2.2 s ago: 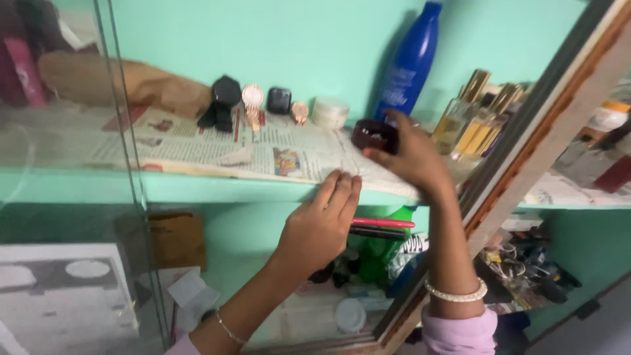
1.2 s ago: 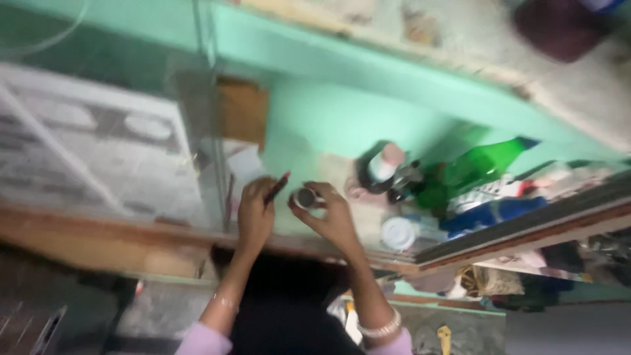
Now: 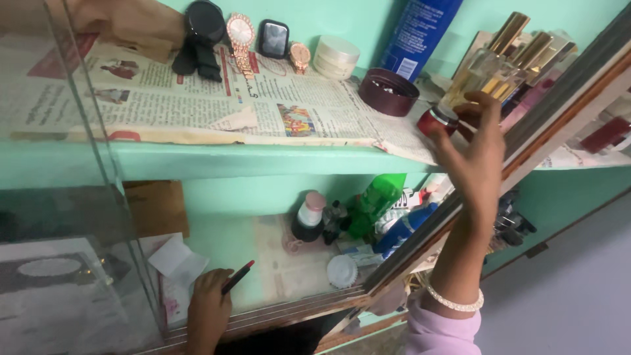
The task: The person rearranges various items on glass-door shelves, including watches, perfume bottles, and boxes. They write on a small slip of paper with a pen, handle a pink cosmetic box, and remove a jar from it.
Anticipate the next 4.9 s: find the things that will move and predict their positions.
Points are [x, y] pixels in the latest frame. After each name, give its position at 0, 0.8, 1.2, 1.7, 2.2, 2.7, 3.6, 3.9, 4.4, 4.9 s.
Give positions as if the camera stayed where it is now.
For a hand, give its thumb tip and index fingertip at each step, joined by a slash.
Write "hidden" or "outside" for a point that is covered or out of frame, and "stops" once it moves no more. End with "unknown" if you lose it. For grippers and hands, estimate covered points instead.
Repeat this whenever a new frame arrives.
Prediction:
red and black pens: [237, 278] [233, 279] [232, 279] [226, 281] [221, 280] [220, 278] [223, 267] [224, 268] [227, 271] [238, 277]
small red jar: [438, 121] [430, 86] [423, 91] [433, 82] stops
round white lid: [342, 270] [342, 270] [342, 270] [342, 270] [339, 269] [337, 269] [408, 67] [397, 72] hidden hidden
left hand: [226, 288]/[230, 271] [221, 289]/[225, 273] [222, 290]/[225, 274] [222, 292]/[226, 278] [221, 286]/[223, 273] [217, 286]/[219, 272] [217, 278]/[218, 265] [218, 281]/[217, 267] [222, 280]/[223, 267] [227, 293]/[231, 277]
right hand: [426, 129]/[466, 102] [424, 96]/[436, 59] [434, 88]/[435, 76] [461, 196]/[443, 179] [327, 255]/[327, 242] [343, 273]/[354, 246] [431, 74]/[421, 55] [419, 105]/[404, 66] [445, 247]/[441, 237] [293, 246]/[288, 233]

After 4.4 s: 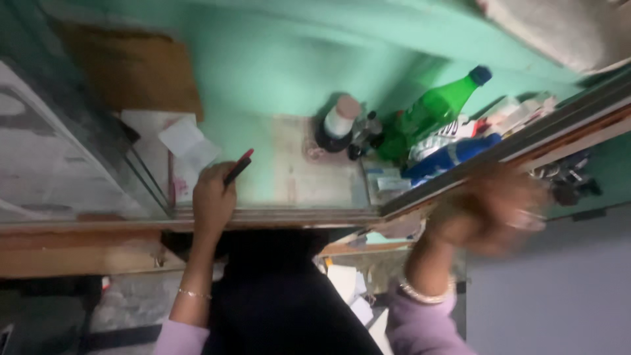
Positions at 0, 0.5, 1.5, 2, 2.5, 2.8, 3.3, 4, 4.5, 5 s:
red and black pens: [238, 169] [247, 176] [241, 175] [249, 154] [242, 154] [243, 165] [239, 168] [255, 184] [262, 184] [245, 182]
pink hair clip: [314, 151] [322, 157] [338, 170] [422, 63] outside outside hidden hidden hidden hidden
left hand: [231, 176]/[234, 164] [234, 189]/[240, 175] [228, 188]/[234, 174] [232, 149]/[241, 143] [229, 162]/[237, 156] [228, 166]/[237, 160] [227, 179]/[233, 166] [236, 195]/[240, 178] [241, 194]/[246, 178] [235, 191]/[233, 178]
right hand: [474, 191]/[473, 178] [309, 162]/[306, 147] [362, 172]/[357, 162] outside outside outside [451, 179]/[453, 170] [354, 162]/[362, 145] [354, 157]/[361, 151] [215, 154]/[222, 130]

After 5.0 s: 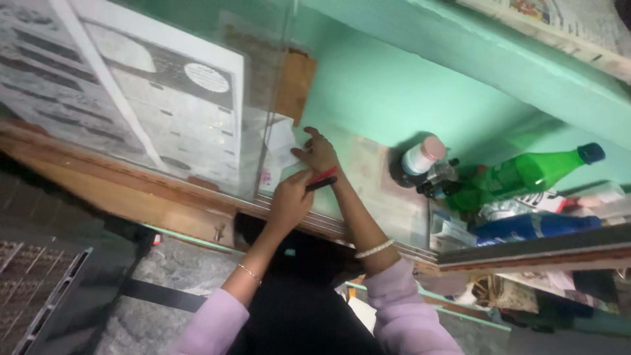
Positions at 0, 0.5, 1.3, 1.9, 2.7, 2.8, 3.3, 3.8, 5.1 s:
red and black pens: [321, 179] [296, 168] [297, 140] [286, 141] [277, 136] [278, 135] [279, 136] [281, 136] [314, 149]
white paper slip: [283, 144] [328, 165] [344, 144] [350, 163] [345, 171] [344, 172] [350, 167] [353, 169] [350, 164]
left hand: [310, 185]/[313, 174] [302, 175]/[306, 164] [318, 160]/[318, 146] [312, 151]/[310, 140] [307, 144]/[300, 139] [307, 144]/[300, 138] [306, 144]/[296, 148] [309, 143]/[300, 145] [331, 160]/[326, 157]
right hand: [294, 150]/[304, 130] [339, 164]/[336, 158] [347, 155]/[355, 146] [346, 163]/[348, 158] [362, 154]/[352, 158] [361, 153]/[352, 156] [360, 151]/[348, 156] [362, 151]/[351, 157] [345, 173]/[352, 152]

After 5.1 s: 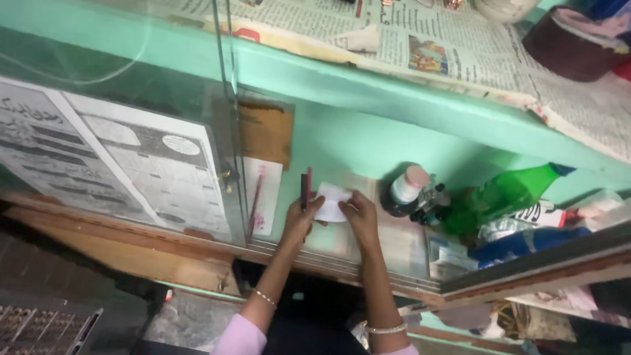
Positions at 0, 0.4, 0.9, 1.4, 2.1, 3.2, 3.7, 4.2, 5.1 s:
red and black pens: [306, 189] [305, 186] [314, 190] [324, 196] [329, 165] [313, 186] [357, 162] outside outside
white paper slip: [332, 202] [329, 206] [356, 181] [352, 118] hidden hidden hidden hidden hidden
left hand: [322, 198]/[319, 195] [321, 205]/[314, 190] [322, 205]/[323, 204] [324, 207]/[324, 209] [313, 200]/[315, 200] [317, 188]/[331, 197] [358, 191]/[352, 167] outside [351, 83]/[329, 55]
right hand: [339, 209]/[343, 187] [348, 198]/[341, 187] [367, 190]/[369, 176] [337, 106]/[354, 89] [201, 84]/[196, 66] [339, 168]/[321, 149] [379, 196]/[371, 158] outside outside

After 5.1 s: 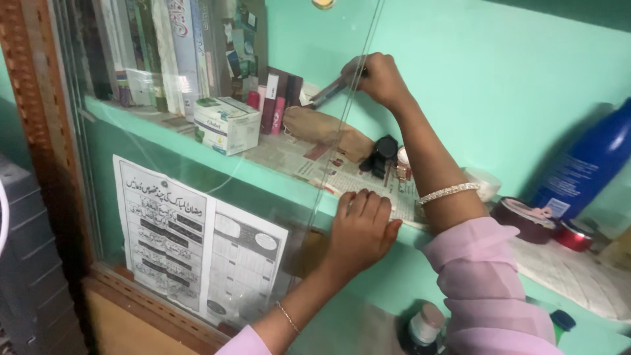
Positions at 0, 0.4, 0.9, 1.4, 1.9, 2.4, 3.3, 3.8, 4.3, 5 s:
red and black pens: [333, 90] [329, 93] [316, 126] [308, 131] [310, 135] [344, 147] stops
left hand: [399, 221]/[385, 204] [400, 221]/[386, 201] [401, 221]/[387, 200] [401, 221]/[386, 200] [402, 221]/[387, 200] [401, 227]/[389, 205] [420, 237]/[423, 219] [513, 296]/[545, 265] [497, 291]/[511, 268] [550, 235]/[535, 209]
right hand: [351, 80]/[344, 73] [350, 73]/[345, 65] [331, 135]/[330, 123] [339, 146]/[332, 136] [341, 147]/[334, 141] [404, 167]/[420, 173] [561, 331]/[588, 286] outside outside outside

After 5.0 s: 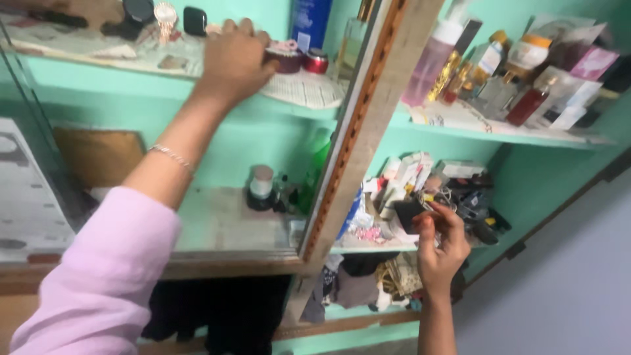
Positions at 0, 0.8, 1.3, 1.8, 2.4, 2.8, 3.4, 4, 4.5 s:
pink pump bottle: [430, 64] [430, 64] [430, 64] [430, 64] [430, 64] [430, 64] [424, 62] [467, 30] [441, 47]
left hand: [275, 64]/[262, 45] [351, 29]/[352, 4] [384, 49]/[352, 74] [450, 68]/[457, 49] [393, 58]/[406, 39] [404, 100]/[417, 81] [416, 105]/[421, 66] [413, 111]/[434, 73] [411, 112]/[435, 65]
right hand: [428, 217]/[435, 204] [380, 164]/[389, 153] [421, 154]/[429, 154] [466, 91]/[468, 80] [396, 100]/[417, 59] [387, 121]/[375, 105] [433, 47]/[467, 15] [493, 3]/outside [452, 28]/outside

